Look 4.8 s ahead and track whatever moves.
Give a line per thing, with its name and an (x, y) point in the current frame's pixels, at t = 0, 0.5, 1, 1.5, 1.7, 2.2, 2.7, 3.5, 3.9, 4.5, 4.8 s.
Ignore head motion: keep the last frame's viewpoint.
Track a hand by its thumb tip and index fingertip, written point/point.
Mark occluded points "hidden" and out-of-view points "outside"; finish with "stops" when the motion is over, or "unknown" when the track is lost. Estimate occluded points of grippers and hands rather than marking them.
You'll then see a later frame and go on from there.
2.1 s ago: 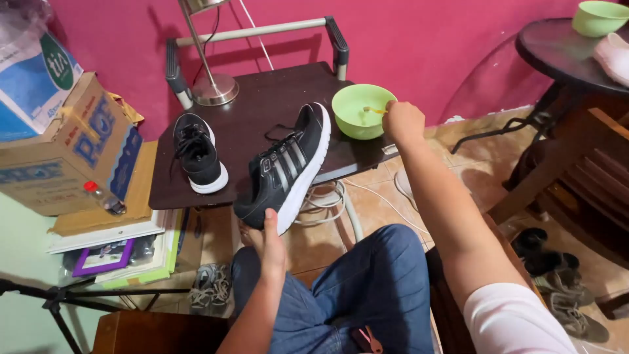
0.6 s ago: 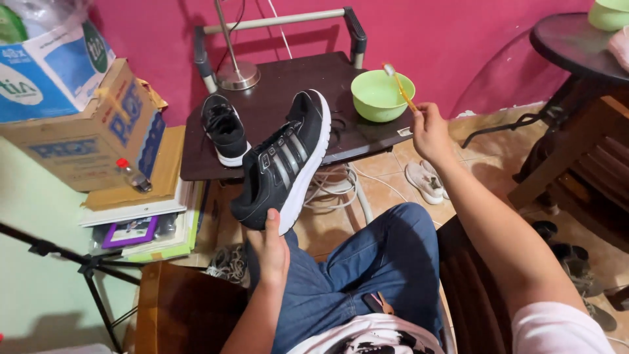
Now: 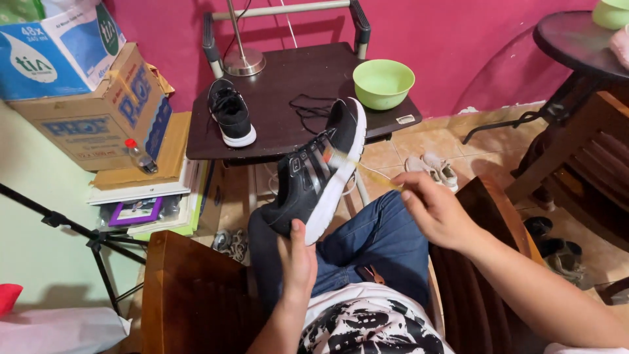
black sneaker with white sole: (318, 171) (334, 176) (337, 181) (338, 185) (332, 182) (318, 176) (314, 172) (316, 176) (326, 176) (325, 178) (328, 181)
yellow toothbrush: (369, 171) (361, 190) (364, 188) (358, 180) (353, 194) (348, 203) (351, 203) (361, 200) (357, 201) (361, 200) (358, 204)
left hand: (294, 222)/(295, 201) (305, 235)/(296, 207) (311, 236)/(300, 208) (311, 231)/(299, 204) (309, 228)/(296, 202) (301, 224)/(288, 206) (301, 223)/(289, 204) (296, 221)/(295, 200) (302, 222)/(297, 199) stops
right hand: (405, 195)/(395, 182) (408, 205)/(393, 192) (410, 200)/(395, 188) (399, 201)/(384, 185) (397, 206)/(383, 195) (389, 216)/(372, 208) (389, 217)/(373, 209) (399, 208)/(385, 202) (394, 208)/(380, 202) (399, 206)/(388, 202) (398, 209)/(385, 203)

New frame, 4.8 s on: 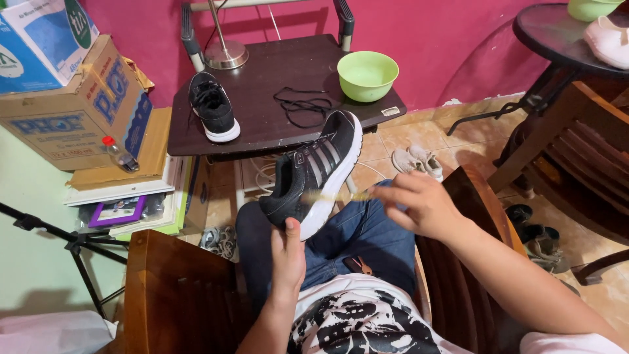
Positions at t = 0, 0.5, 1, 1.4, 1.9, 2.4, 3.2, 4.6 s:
black sneaker with white sole: (314, 174) (321, 176) (317, 176) (322, 176) (326, 178) (313, 171) (300, 168) (295, 167)
yellow toothbrush: (345, 197) (342, 182) (330, 207) (334, 202) (352, 174) (332, 213) (346, 186) (332, 203)
left hand: (291, 218)/(286, 198) (298, 218)/(291, 198) (299, 217)/(290, 199) (297, 221)/(287, 200) (297, 223)/(290, 200) (285, 221)/(281, 198) (270, 228)/(272, 205) (267, 228)/(277, 206)
right hand: (385, 200)/(372, 195) (377, 198)/(368, 190) (367, 214)/(354, 210) (373, 212)/(359, 204) (386, 193)/(375, 182) (371, 215)/(356, 210) (383, 200)/(369, 191) (366, 218)/(353, 205)

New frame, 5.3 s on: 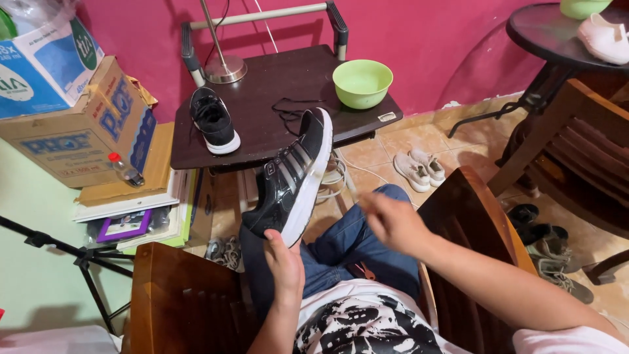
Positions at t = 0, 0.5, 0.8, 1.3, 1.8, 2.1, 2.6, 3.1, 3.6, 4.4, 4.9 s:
black sneaker with white sole: (293, 177) (291, 179) (290, 176) (303, 182) (317, 188) (314, 187) (314, 188) (338, 209) (344, 202) (319, 189) (314, 186)
yellow toothbrush: (343, 186) (338, 191) (346, 181) (336, 196) (335, 191) (332, 206) (364, 164) (410, 130) (409, 134) (344, 193) (337, 202)
left hand: (266, 234)/(276, 209) (267, 237)/(275, 212) (268, 238)/(275, 216) (280, 234)/(275, 213) (291, 232)/(283, 209) (287, 229)/(286, 210) (277, 223)/(278, 205) (273, 229)/(275, 210) (335, 244)/(275, 195) (331, 239)/(269, 202) (337, 236)/(272, 199)
right hand: (371, 215)/(360, 195) (373, 210)/(359, 200) (381, 203)/(370, 190) (373, 215)/(359, 203) (373, 212)/(360, 198) (368, 219)/(353, 209) (392, 182)/(382, 172) (412, 159)/(403, 161) (409, 160)/(399, 161) (374, 204)/(364, 193) (365, 207)/(356, 201)

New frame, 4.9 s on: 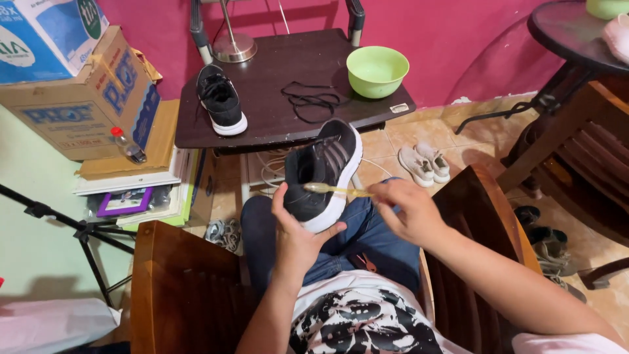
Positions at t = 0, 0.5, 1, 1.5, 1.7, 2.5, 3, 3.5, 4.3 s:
yellow toothbrush: (347, 192) (343, 194) (352, 179) (339, 201) (345, 192) (347, 197) (337, 200) (348, 189) (341, 201)
left hand: (344, 226)/(279, 185) (352, 216)/(298, 170) (346, 213)/(291, 169) (344, 210)/(294, 167) (343, 211)/(295, 169) (348, 226)/(278, 180) (344, 224)/(278, 181) (336, 222)/(268, 178) (346, 233)/(280, 181)
right hand: (375, 199)/(367, 192) (371, 199)/(366, 193) (380, 193)/(375, 188) (371, 211)/(370, 209) (377, 206)/(376, 203) (375, 203)/(369, 202) (368, 206)/(366, 204) (377, 197)/(372, 194) (374, 202)/(368, 205)

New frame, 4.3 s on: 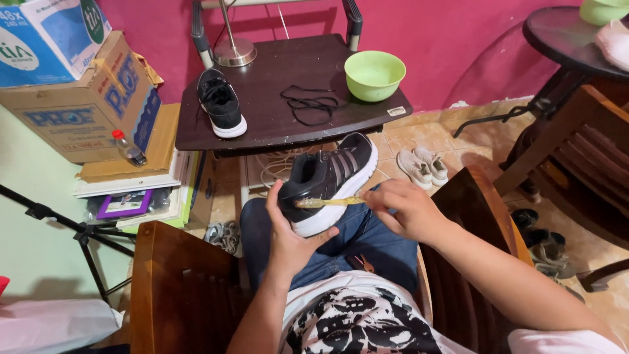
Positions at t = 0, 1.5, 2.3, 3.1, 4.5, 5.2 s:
black sneaker with white sole: (327, 183) (320, 188) (313, 180) (300, 163) (299, 159) (305, 158)
yellow toothbrush: (339, 202) (332, 220) (349, 188) (353, 183) (338, 204) (342, 197)
left hand: (344, 233)/(280, 182) (338, 229)/(282, 182) (334, 225)/(264, 184) (328, 204)/(256, 174) (328, 196)/(247, 171) (321, 206)/(254, 193)
right hand: (372, 203)/(365, 205) (362, 217)/(361, 217) (376, 196)/(371, 194) (381, 195)/(379, 192) (373, 207)/(367, 205) (370, 206)/(363, 199)

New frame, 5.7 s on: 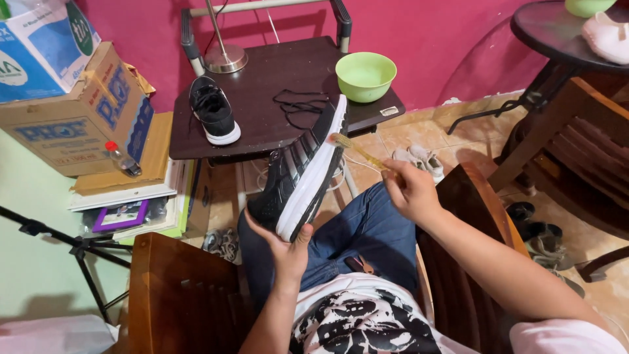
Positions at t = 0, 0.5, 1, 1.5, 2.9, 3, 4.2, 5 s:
black sneaker with white sole: (301, 172) (295, 168) (295, 173) (302, 178) (329, 180) (327, 179) (330, 179) (335, 181)
yellow toothbrush: (366, 155) (341, 200) (356, 181) (382, 147) (390, 141) (400, 123) (375, 185) (395, 161)
left hand: (322, 223)/(251, 207) (322, 228)/(240, 211) (317, 240)/(231, 223) (312, 236)/(252, 224) (311, 274)/(288, 232) (308, 273)/(284, 229) (315, 236)/(295, 253) (320, 237)/(304, 252)
right hand: (389, 176)/(384, 166) (367, 209)/(363, 209) (382, 194)/(381, 197) (408, 166)/(402, 154) (431, 159)/(421, 144) (438, 144)/(434, 129) (413, 199)/(400, 191) (429, 180)/(417, 166)

